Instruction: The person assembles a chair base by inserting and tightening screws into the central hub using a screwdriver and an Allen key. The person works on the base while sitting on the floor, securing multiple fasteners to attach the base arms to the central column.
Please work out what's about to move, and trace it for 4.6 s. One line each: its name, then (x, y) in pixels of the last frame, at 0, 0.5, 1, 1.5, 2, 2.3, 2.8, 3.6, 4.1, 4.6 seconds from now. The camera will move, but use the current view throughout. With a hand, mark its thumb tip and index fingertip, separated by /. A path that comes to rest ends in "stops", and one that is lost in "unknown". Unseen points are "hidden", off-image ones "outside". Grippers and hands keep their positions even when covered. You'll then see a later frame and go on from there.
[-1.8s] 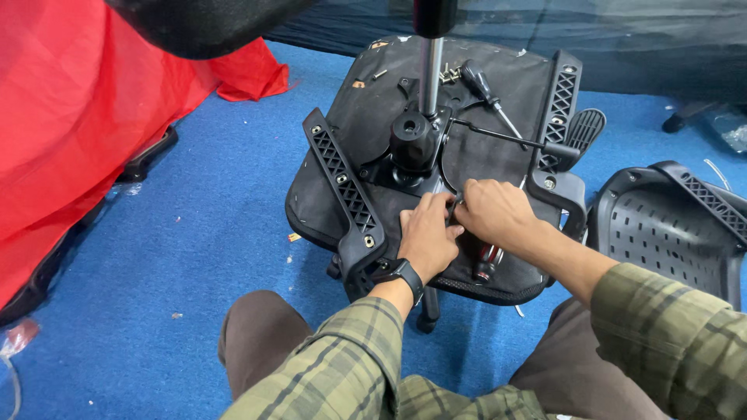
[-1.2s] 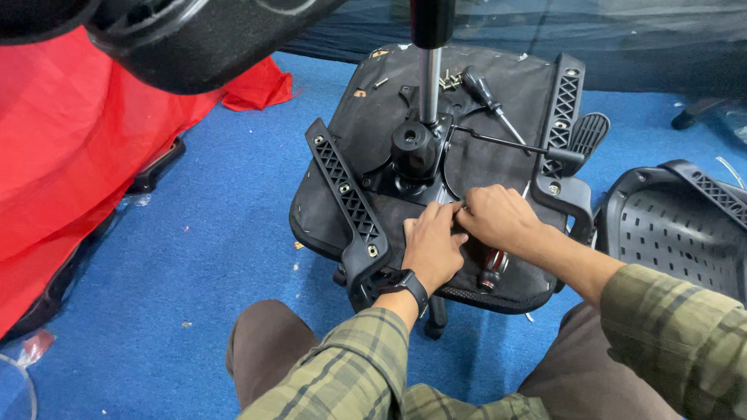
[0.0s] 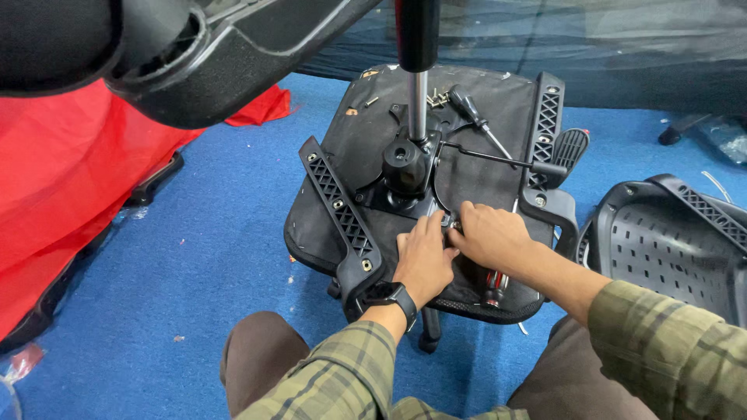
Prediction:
left hand: (455, 252)/(444, 211) (457, 254)/(453, 217) (457, 254)/(451, 217) (456, 256)/(453, 221) (453, 235)/(454, 223) (458, 231)/(454, 225) (467, 234)/(455, 222) (461, 227)/(455, 217) (464, 225)/(464, 209) (460, 225)/(458, 212)
right hand: (451, 227)/(472, 222) (452, 222)/(471, 230) (452, 219)/(472, 227) (452, 224)/(470, 229) (454, 225)/(471, 228) (464, 221)/(477, 217) (469, 241)/(486, 223) (472, 252)/(485, 210) (472, 251)/(486, 212) (470, 252)/(489, 190)

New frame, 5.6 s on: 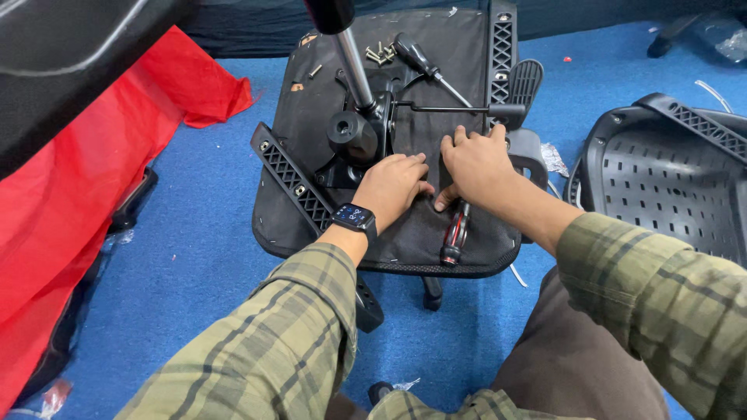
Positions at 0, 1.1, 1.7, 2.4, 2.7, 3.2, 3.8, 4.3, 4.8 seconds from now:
left hand: (429, 189)/(424, 172) (419, 188)/(420, 181) (423, 191)/(420, 194) (420, 207)/(424, 177) (430, 184)/(413, 186) (435, 206)/(415, 174) (432, 204)/(425, 178) (438, 202)/(413, 191) (430, 193)/(417, 190)
right hand: (443, 214)/(455, 149) (438, 215)/(456, 147) (436, 217)/(454, 143) (438, 214)/(454, 146) (436, 212)/(454, 144) (440, 213)/(456, 153) (452, 175)/(448, 142) (442, 196)/(448, 143) (440, 212)/(454, 149)

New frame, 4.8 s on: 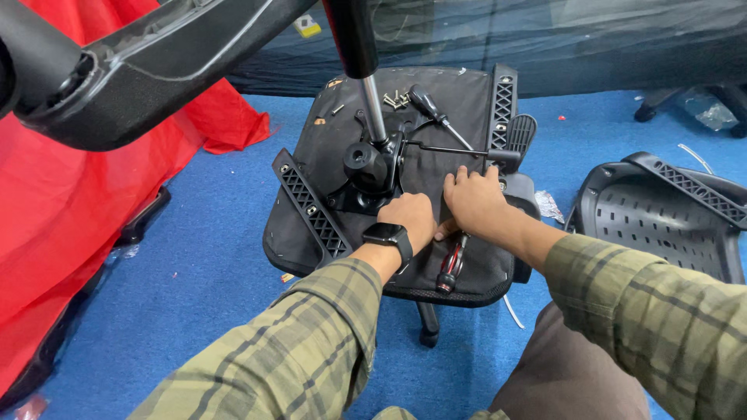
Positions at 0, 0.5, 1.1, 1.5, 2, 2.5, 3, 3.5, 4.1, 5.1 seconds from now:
left hand: (435, 218)/(423, 216) (461, 223)/(428, 211) (452, 229)/(423, 220) (441, 230)/(427, 221) (438, 227)/(428, 221) (427, 219)/(423, 231) (430, 224)/(424, 230) (432, 220)/(421, 216) (435, 225)/(419, 220) (432, 231)/(420, 230)
right hand: (443, 237)/(458, 181) (456, 209)/(455, 174) (446, 218)/(454, 174) (452, 211)/(456, 178) (455, 228)/(461, 197) (440, 251)/(459, 197) (445, 251)/(460, 211) (445, 253)/(460, 215) (443, 252)/(458, 209) (443, 249)/(459, 208)

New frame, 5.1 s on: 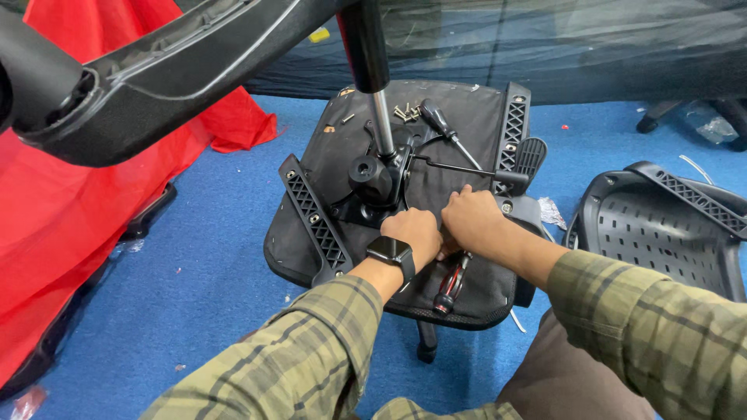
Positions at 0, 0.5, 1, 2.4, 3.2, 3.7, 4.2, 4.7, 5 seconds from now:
left hand: (437, 240)/(424, 239) (440, 250)/(428, 235) (440, 247)/(424, 240) (438, 238)/(427, 240) (434, 242)/(430, 231) (429, 201)/(422, 215) (423, 242)/(429, 232) (436, 241)/(422, 238) (438, 235)/(423, 239)

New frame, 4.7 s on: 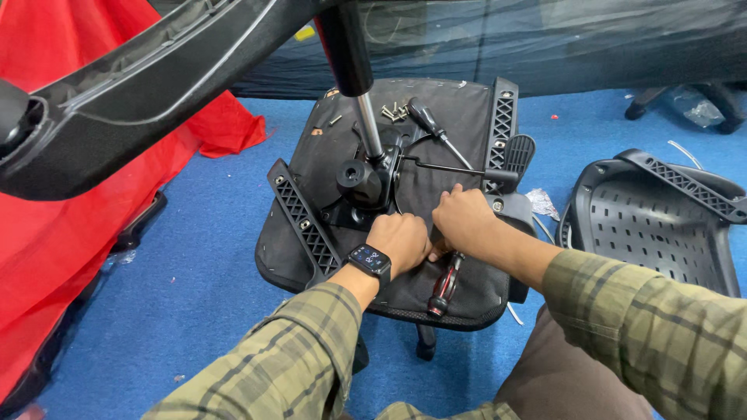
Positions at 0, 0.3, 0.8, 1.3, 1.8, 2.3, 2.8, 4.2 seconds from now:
left hand: (426, 241)/(412, 239) (428, 235)/(414, 239) (429, 245)/(415, 247) (424, 241)/(408, 238) (424, 237)/(412, 238) (425, 237)/(411, 241) (414, 226)/(403, 230) (421, 235)/(415, 228)
right hand: (440, 263)/(457, 222) (437, 258)/(457, 215) (438, 256)/(453, 208) (435, 265)/(456, 208) (436, 262)/(457, 208) (432, 264)/(454, 204) stops

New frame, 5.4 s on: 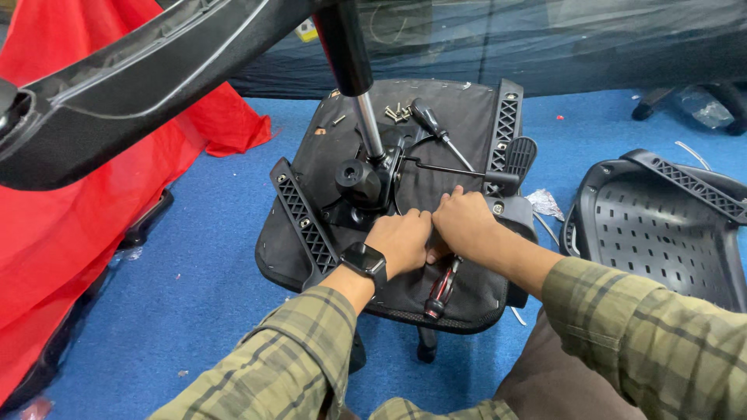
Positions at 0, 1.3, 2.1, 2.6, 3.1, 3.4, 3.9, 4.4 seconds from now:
red and black handled screwdriver: (447, 279) (447, 279) (447, 279) (447, 279) (447, 279) (447, 279) (452, 288) (464, 255)
left hand: (429, 251)/(418, 230) (430, 255)/(413, 231) (430, 250)/(415, 228) (431, 246)/(414, 234) (420, 246)/(410, 244) (418, 221)/(407, 233) (415, 258)/(419, 237) (412, 237)/(410, 230)
right hand: (434, 262)/(456, 211) (447, 232)/(453, 216) (447, 235)/(454, 219) (441, 239)/(454, 220) (431, 263)/(454, 201) (429, 264)/(450, 202) (447, 255)/(476, 249) (460, 228)/(452, 246)

